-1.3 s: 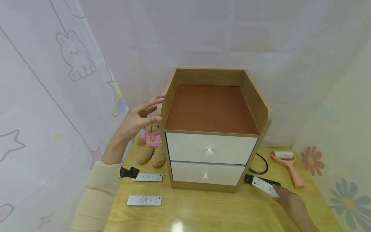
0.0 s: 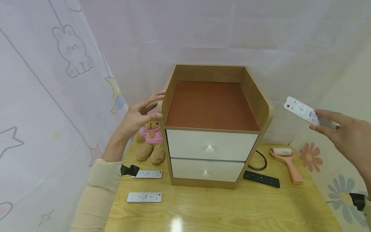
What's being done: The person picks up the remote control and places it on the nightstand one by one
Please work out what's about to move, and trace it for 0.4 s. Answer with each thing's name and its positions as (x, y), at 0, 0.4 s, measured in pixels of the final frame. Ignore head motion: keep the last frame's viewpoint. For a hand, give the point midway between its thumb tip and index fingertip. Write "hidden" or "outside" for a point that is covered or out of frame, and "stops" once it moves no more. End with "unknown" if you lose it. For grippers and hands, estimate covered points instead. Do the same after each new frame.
white remote control with red button: (307, 114) (292, 94)
right hand: (310, 118) (297, 101)

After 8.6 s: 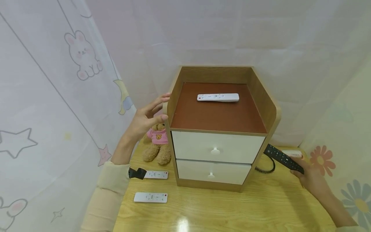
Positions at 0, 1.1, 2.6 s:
black remote control: (285, 159) (306, 132) (293, 86)
right hand: (287, 165) (308, 136) (298, 92)

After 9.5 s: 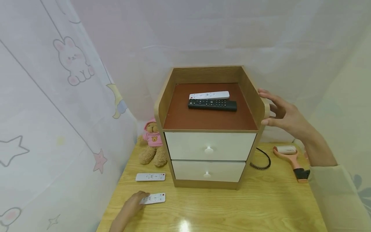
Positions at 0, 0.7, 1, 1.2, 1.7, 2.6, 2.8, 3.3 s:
long white remote control: (149, 199) (150, 198) (151, 190) (150, 184) (147, 168) (165, 137) (171, 131) (188, 124)
left hand: (142, 201) (140, 201) (141, 192) (141, 187) (136, 171) (148, 139) (156, 133) (174, 126)

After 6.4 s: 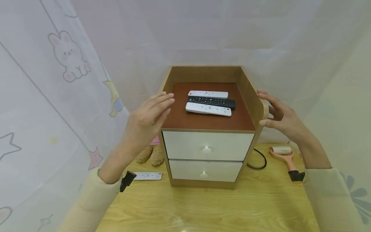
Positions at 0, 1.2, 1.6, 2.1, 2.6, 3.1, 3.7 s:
small white remote control: (147, 176) (147, 176) (148, 176) (148, 175) (148, 176) (144, 170) (138, 154)
left hand: (167, 106) (141, 171) (141, 176) (138, 178) (136, 179) (132, 174) (126, 159)

